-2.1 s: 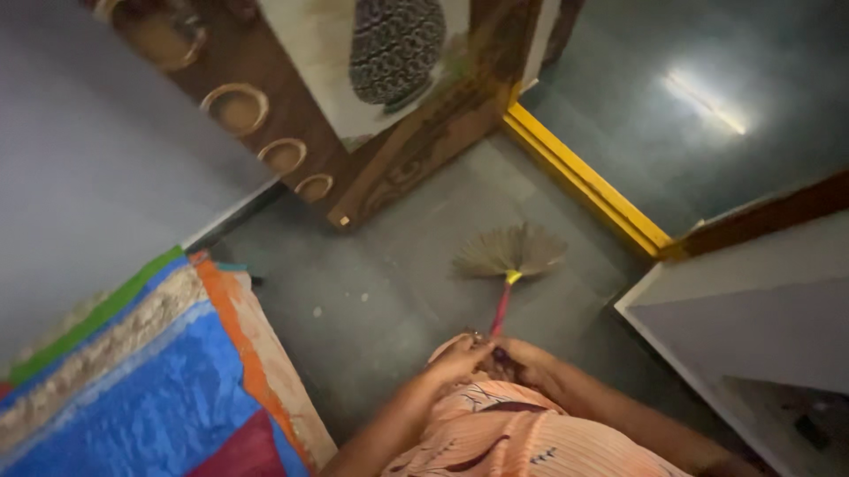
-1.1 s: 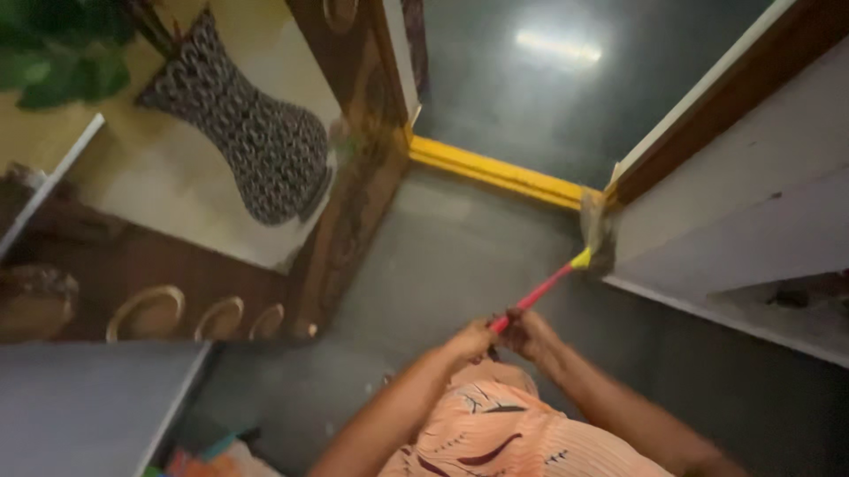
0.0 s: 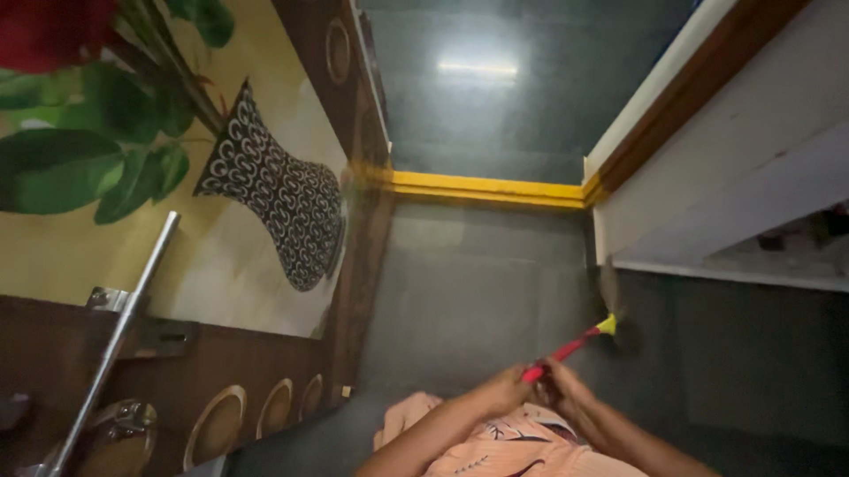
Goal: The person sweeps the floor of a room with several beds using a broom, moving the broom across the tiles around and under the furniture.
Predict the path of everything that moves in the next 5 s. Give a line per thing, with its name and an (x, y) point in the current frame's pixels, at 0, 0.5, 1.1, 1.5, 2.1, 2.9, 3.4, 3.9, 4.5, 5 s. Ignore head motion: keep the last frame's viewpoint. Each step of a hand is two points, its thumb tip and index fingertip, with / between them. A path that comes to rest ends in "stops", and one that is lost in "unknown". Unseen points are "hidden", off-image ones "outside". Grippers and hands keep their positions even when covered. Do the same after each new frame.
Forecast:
grass broom with red handle: (585, 338) (430, 288) (614, 358) (553, 395) (509, 383) (469, 457) (578, 419) (558, 388) outside outside
left hand: (536, 383)/(543, 385) (441, 388)/(431, 361) (549, 461)/(567, 433) (536, 475)/(533, 439) outside outside outside outside outside outside
right hand: (538, 358)/(529, 366) (424, 344)/(423, 350) (553, 397)/(551, 415) (509, 426)/(512, 431) (482, 448)/(492, 459) outside (568, 464)/(578, 476) (532, 437)/(543, 455) outside outside

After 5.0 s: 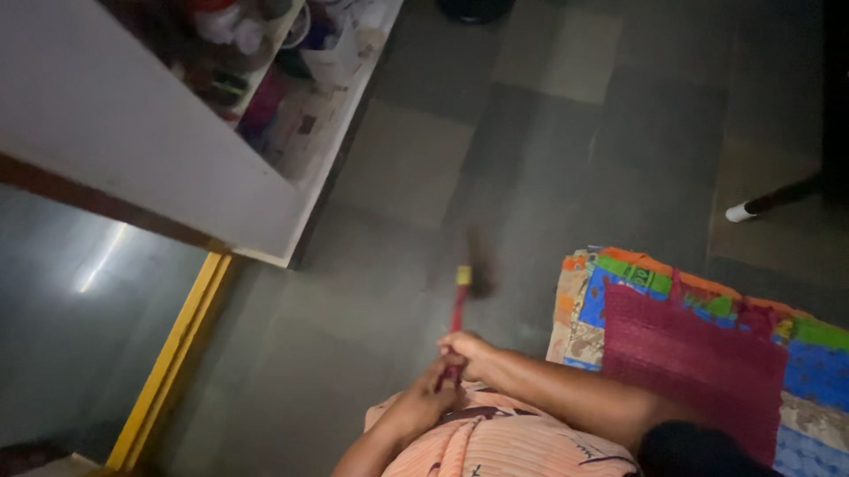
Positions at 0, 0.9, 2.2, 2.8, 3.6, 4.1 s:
grass broom with red handle: (460, 297) (597, 223) (653, 237) (522, 70) (675, 89) (679, 42)
left hand: (458, 385)/(463, 367) (518, 337)/(528, 288) (524, 210)/(541, 213) (531, 137)/(536, 151) (624, 63)/(633, 75) (674, 41)/(672, 56)
right hand: (445, 334)/(448, 339) (532, 265)/(534, 270) (600, 214)/(600, 216) (519, 132)/(509, 154) (618, 114)/(608, 114) (658, 94)/(656, 99)

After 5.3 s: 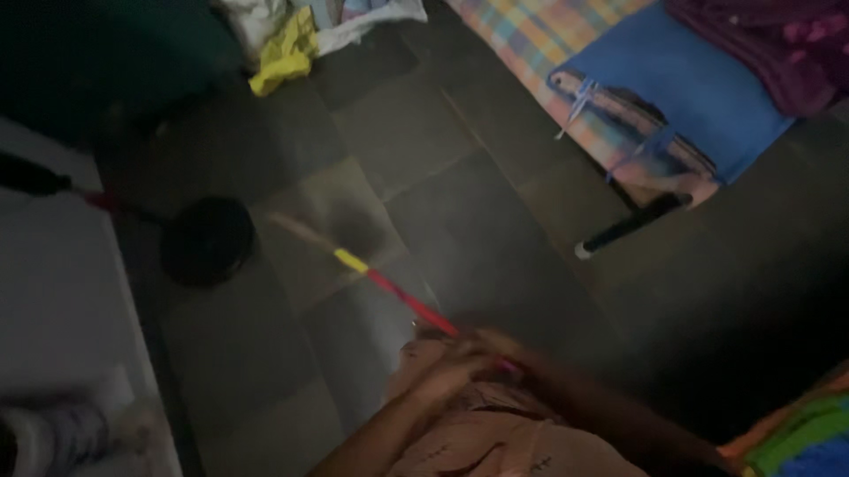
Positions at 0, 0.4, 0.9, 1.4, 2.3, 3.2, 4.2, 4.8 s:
grass broom with red handle: (379, 280) (534, 190) (417, 169) (428, 88) (445, 36) (309, 147) (365, 224) (414, 189)
left hand: (491, 353)/(495, 353) (525, 293)/(534, 281) (458, 238)/(462, 233) (458, 171)/(460, 178) (410, 51)/(413, 63) (399, 76)/(406, 78) (448, 191)/(458, 187) (480, 209)/(484, 208)
right hand: (461, 347)/(450, 344) (518, 239)/(515, 242) (432, 220)/(430, 225) (439, 172)/(438, 176) (424, 71)/(424, 75) (392, 169)/(393, 172) (420, 252)/(426, 245) (452, 239)/(457, 238)

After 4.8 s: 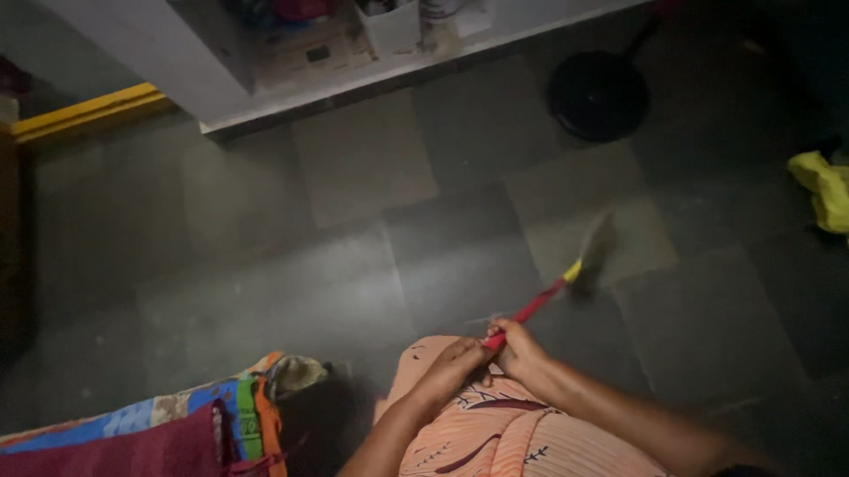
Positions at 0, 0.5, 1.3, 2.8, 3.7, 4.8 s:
grass broom with red handle: (557, 285) (360, 211) (525, 119) (360, 57) (291, 112) (220, 172)
left hand: (490, 345)/(495, 355) (416, 311)/(422, 308) (425, 129)/(428, 136) (433, 75)/(440, 79) (330, 136)/(340, 143) (256, 195)/(251, 206)
right hand: (494, 320)/(494, 326) (396, 278)/(406, 287) (490, 152)/(497, 152) (411, 95)/(412, 99) (331, 171)/(340, 174) (261, 226)/(265, 227)

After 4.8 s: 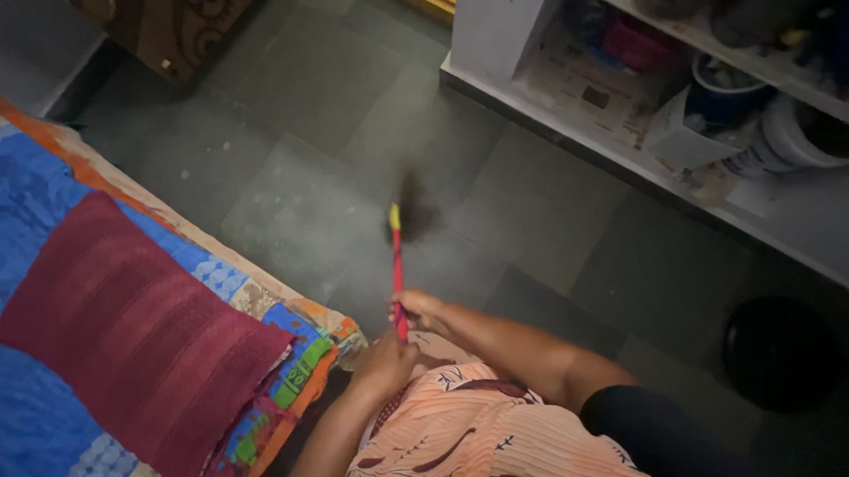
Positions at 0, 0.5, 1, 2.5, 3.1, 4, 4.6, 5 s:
grass broom with red handle: (397, 244) (590, 219) (575, 159) (392, 74) (355, 136) (300, 166) (312, 65) (318, 83)
left hand: (414, 343)/(400, 335) (539, 307)/(540, 312) (536, 204)/(541, 217) (439, 179)/(403, 151) (368, 183)/(367, 182) (283, 198)/(298, 217) (323, 159)/(324, 163) (323, 124)/(326, 133)
right hand: (389, 299)/(392, 305) (532, 266)/(534, 272) (524, 192)/(520, 198) (405, 155)/(406, 163) (360, 189)/(362, 188) (299, 211)/(304, 211) (330, 142)/(336, 150) (321, 140)/(318, 136)

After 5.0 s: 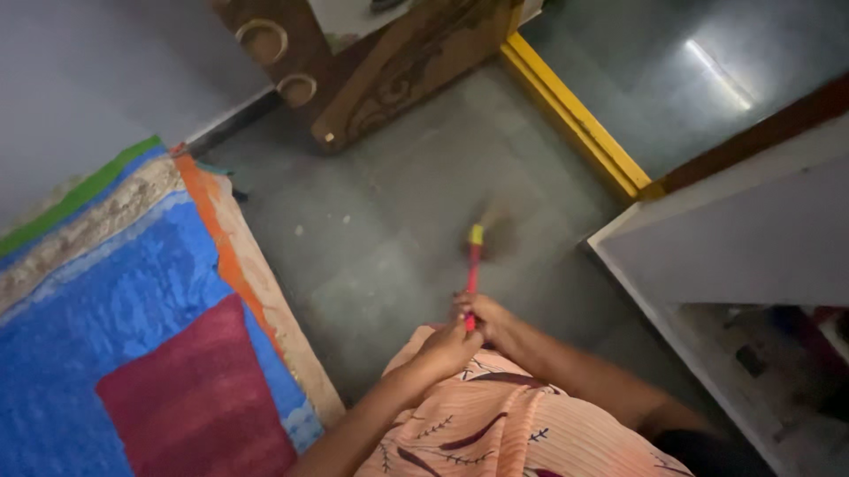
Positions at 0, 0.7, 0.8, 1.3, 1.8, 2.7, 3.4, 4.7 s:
grass broom with red handle: (475, 256) (618, 202) (609, 226) (505, 145) (601, 196) (520, 171) (434, 204) (414, 356)
left hand: (480, 330)/(472, 323) (528, 296)/(519, 294) (513, 282)/(514, 286) (507, 264)/(510, 260) (506, 277)/(506, 269) (491, 288)/(496, 278) (505, 296)/(514, 299) (418, 316)/(424, 306)
right hand: (452, 299)/(450, 294) (529, 259)/(530, 262) (543, 251)/(544, 252) (512, 219)/(519, 222) (546, 213)/(545, 212) (539, 254)/(537, 251) (494, 276)/(494, 275) (428, 312)/(433, 310)

